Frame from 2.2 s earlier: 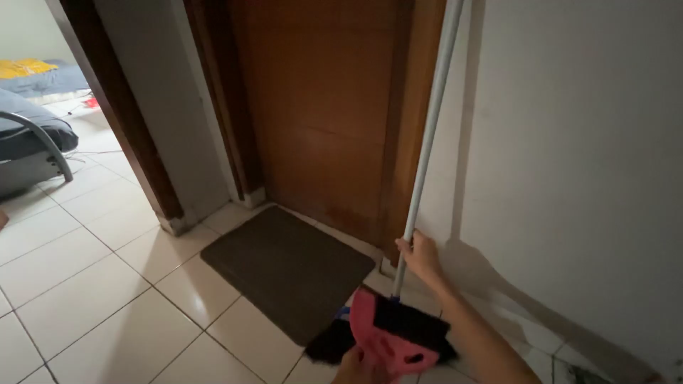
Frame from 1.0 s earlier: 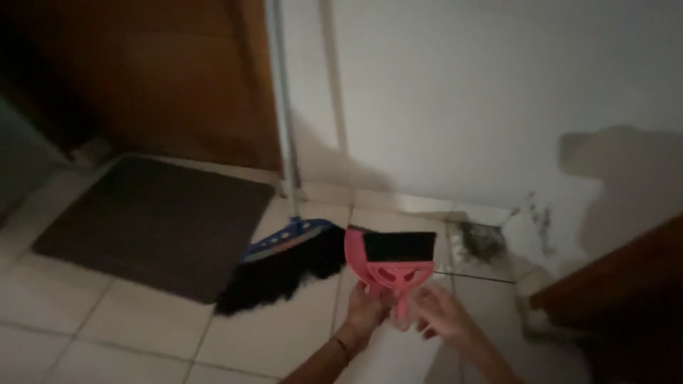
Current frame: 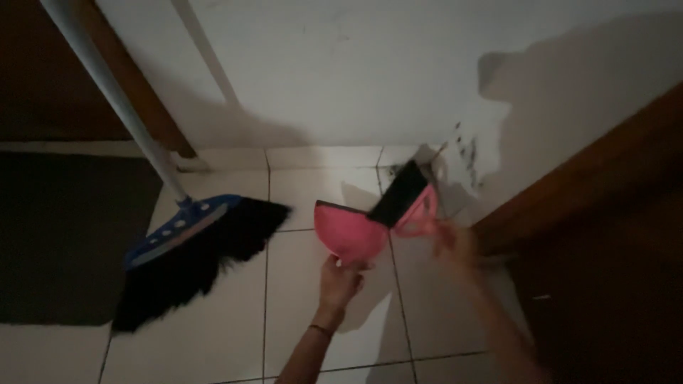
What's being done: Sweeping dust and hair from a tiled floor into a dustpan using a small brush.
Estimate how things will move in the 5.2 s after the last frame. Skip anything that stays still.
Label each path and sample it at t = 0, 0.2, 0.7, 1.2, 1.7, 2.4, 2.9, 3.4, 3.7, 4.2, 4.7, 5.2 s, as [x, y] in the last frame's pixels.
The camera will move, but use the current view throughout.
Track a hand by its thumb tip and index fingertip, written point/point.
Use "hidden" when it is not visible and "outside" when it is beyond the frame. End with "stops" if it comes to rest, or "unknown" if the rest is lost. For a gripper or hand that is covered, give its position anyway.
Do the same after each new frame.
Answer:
pink dustpan: [350, 235] [346, 231] [351, 227] [360, 225] [351, 234] [352, 239] [343, 240] [349, 236] [349, 239] [357, 236] [357, 231] [348, 233]
small pink hand brush: [411, 205] [428, 166] [416, 158] [420, 166] [420, 181] [388, 164] [410, 175] [420, 169] [442, 183] [444, 203] [441, 174] [438, 198]
clump of dust and hair: [413, 191] [413, 191] [413, 191] [413, 191] [424, 199] [409, 202] stops
left hand: [363, 257]/[357, 250] [353, 258]/[350, 253] [355, 256]/[354, 253] [354, 248]/[353, 254] [341, 260]/[338, 263] [334, 254]/[331, 273] [321, 257]/[321, 271] [327, 249]/[328, 261] [333, 249]/[330, 262] [339, 247]/[334, 252] [337, 242]/[334, 250] [328, 246]/[324, 255]
right hand: [430, 233]/[432, 234] [461, 189]/[462, 182] [444, 161]/[436, 162] [447, 182]/[445, 166] [447, 187]/[439, 176] [415, 178]/[408, 170] [437, 186]/[430, 170] [431, 167]/[434, 154] [439, 167]/[445, 162] [447, 189]/[453, 177] [460, 180]/[468, 181] [471, 177]/[487, 176]

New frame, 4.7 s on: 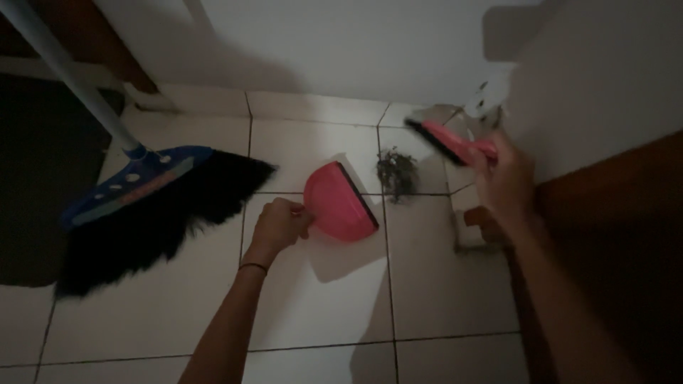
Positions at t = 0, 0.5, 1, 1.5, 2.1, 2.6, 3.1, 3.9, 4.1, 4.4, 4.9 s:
pink dustpan: [338, 204] [328, 206] [321, 215] [311, 216] [300, 236] [321, 208] [324, 203] [332, 199] stops
small pink hand brush: [446, 142] [440, 172] [415, 186] [420, 187] [413, 150] [386, 131] [371, 128] [408, 152] [400, 131] [416, 153] [420, 137]
left hand: [314, 216]/[310, 224] [302, 220]/[298, 230] [295, 226]/[290, 239] [281, 231]/[276, 247] [267, 250]/[265, 263] [294, 214]/[292, 229] [298, 214]/[297, 224] [307, 205]/[296, 226] [310, 207]/[297, 228] [309, 205]/[298, 223] [308, 209]/[296, 222]
right hand: [469, 152]/[478, 154] [483, 149]/[502, 149] [444, 174]/[443, 166] [447, 177]/[452, 173] [443, 130]/[443, 122] [413, 128]/[413, 135] [407, 125]/[395, 118] [424, 136]/[429, 162] [426, 127]/[421, 120] [423, 148]/[427, 164] [442, 140]/[444, 141]

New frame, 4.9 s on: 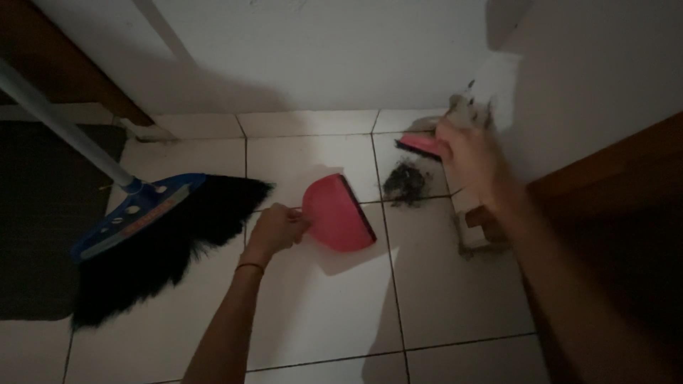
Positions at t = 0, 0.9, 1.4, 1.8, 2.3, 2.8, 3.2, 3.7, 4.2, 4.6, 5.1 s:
pink dustpan: [337, 214] [337, 216] [337, 221] [326, 228] [331, 222] [331, 222] [329, 226] [332, 228] [333, 229] [335, 230] [327, 236]
small pink hand brush: [423, 146] [404, 139] [400, 148] [365, 140] [417, 146] [358, 199] [416, 172] [366, 197] [387, 181] [358, 201] [395, 168]
clump of dust and hair: [406, 182] [406, 182] [406, 182] [406, 182] [406, 182] [380, 217] [376, 216] [367, 220] [349, 231] [347, 231] [339, 235]
left hand: [313, 222]/[301, 235] [314, 225]/[310, 238] [314, 230]/[309, 246] [302, 241]/[299, 253] [306, 231]/[303, 238] [309, 231]/[300, 247] [302, 235]/[295, 253] [311, 240]/[304, 254] [311, 243]/[305, 255] [311, 242]/[305, 256] [302, 252]/[300, 263]
right hand: [445, 148]/[446, 149] [430, 147]/[435, 155] [434, 143]/[441, 159] [415, 139]/[399, 129] [442, 161]/[439, 151] [394, 191]/[395, 195] [430, 175]/[431, 171] [386, 201]/[389, 197] [410, 179]/[421, 176] [381, 191]/[389, 189] [407, 163]/[411, 158]

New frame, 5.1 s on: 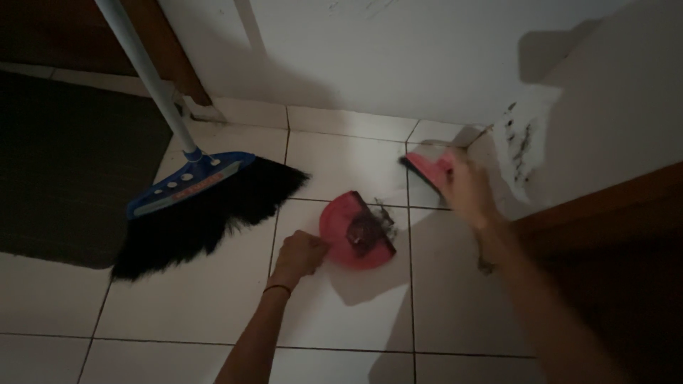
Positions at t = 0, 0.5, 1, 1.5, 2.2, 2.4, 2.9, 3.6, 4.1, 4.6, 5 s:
pink dustpan: [354, 233] [353, 232] [348, 233] [336, 236] [336, 190] [333, 189] [332, 199] [348, 228] [356, 230] [354, 238] [357, 231]
small pink hand brush: [428, 173] [377, 203] [394, 188] [405, 177] [390, 254] [417, 186] [388, 219] [404, 147] [438, 179] [446, 213] [465, 193]
clump of dust and hair: [365, 233] [362, 235] [358, 235] [345, 237] [348, 191] [344, 190] [342, 200] [359, 229] [366, 232] [364, 241] [367, 234]
left hand: [329, 245]/[325, 256] [325, 241]/[320, 250] [322, 248]/[319, 254] [307, 251]/[301, 264] [307, 206]/[299, 232] [300, 215]/[296, 233] [301, 218]/[297, 239] [313, 245]/[304, 267] [318, 246]/[308, 264] [321, 245]/[312, 266] [322, 241]/[312, 258]
right hand: [440, 169]/[445, 165] [399, 194]/[404, 192] [404, 186]/[410, 178] [432, 169]/[439, 160] [412, 226]/[412, 209] [436, 175]/[436, 170] [405, 199]/[408, 193] [422, 140]/[428, 137] [466, 168]/[474, 170] [466, 195]/[467, 180] [489, 171]/[489, 167]

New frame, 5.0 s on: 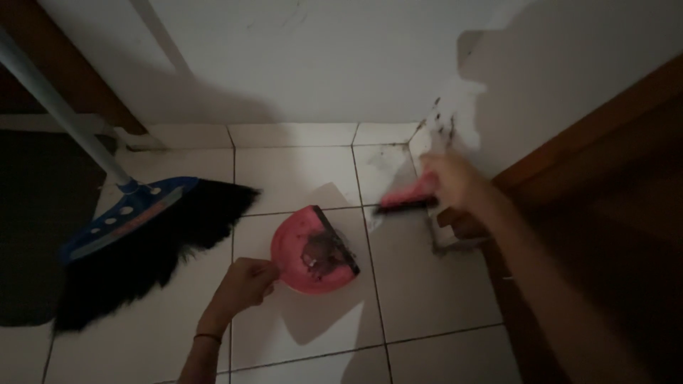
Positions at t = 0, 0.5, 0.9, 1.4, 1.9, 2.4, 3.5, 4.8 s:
pink dustpan: [312, 253] [327, 234] [328, 228] [325, 217] [329, 208] [327, 204] [326, 206] [315, 206]
small pink hand brush: [409, 198] [391, 141] [391, 140] [378, 153] [385, 165] [386, 171] [348, 173] [344, 158]
clump of dust and hair: [322, 254] [337, 235] [337, 229] [335, 218] [339, 209] [336, 207] [335, 206] [323, 208]
left hand: [277, 270]/[269, 289] [294, 250]/[287, 268] [296, 242]/[291, 259] [297, 230]/[293, 246] [301, 215]/[294, 228] [299, 213]/[286, 226] [299, 216]/[280, 228] [289, 219]/[275, 233]
right hand: [427, 174]/[426, 171] [408, 137]/[409, 143] [419, 150]/[417, 147] [407, 149]/[408, 164] [417, 164]/[404, 160] [397, 170]/[399, 170] [365, 162]/[370, 154] [353, 151]/[355, 143]

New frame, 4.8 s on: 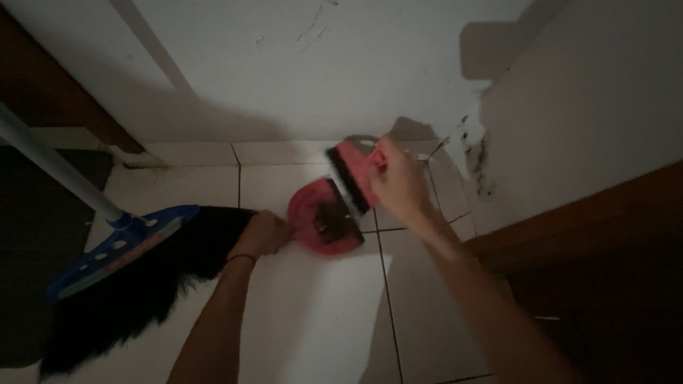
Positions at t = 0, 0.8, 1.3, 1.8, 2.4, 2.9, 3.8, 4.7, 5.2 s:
pink dustpan: [323, 219] [322, 221] [320, 234] [295, 313] [290, 321] [308, 297] [328, 272] [338, 253] [343, 241]
small pink hand brush: [355, 174] [362, 174] [370, 165] [364, 289] [347, 257] [405, 184] [392, 247] [407, 170] [405, 191]
clump of dust and hair: [332, 221] [331, 223] [329, 237] [304, 313] [300, 318] [318, 297] [339, 273] [349, 254] [353, 242]
left hand: [296, 231]/[282, 245] [296, 233]/[283, 252] [286, 253]/[284, 266] [262, 338]/[256, 371] [259, 348]/[256, 375] [274, 328]/[275, 345] [294, 296]/[294, 313] [305, 272]/[297, 290] [313, 256]/[310, 270]
right hand: [366, 166]/[368, 158] [371, 175]/[374, 169] [394, 155]/[395, 149] [382, 255]/[386, 249] [373, 226]/[375, 220] [419, 174]/[426, 175] [419, 227]/[427, 227] [435, 187]/[434, 187] [431, 200]/[434, 204]

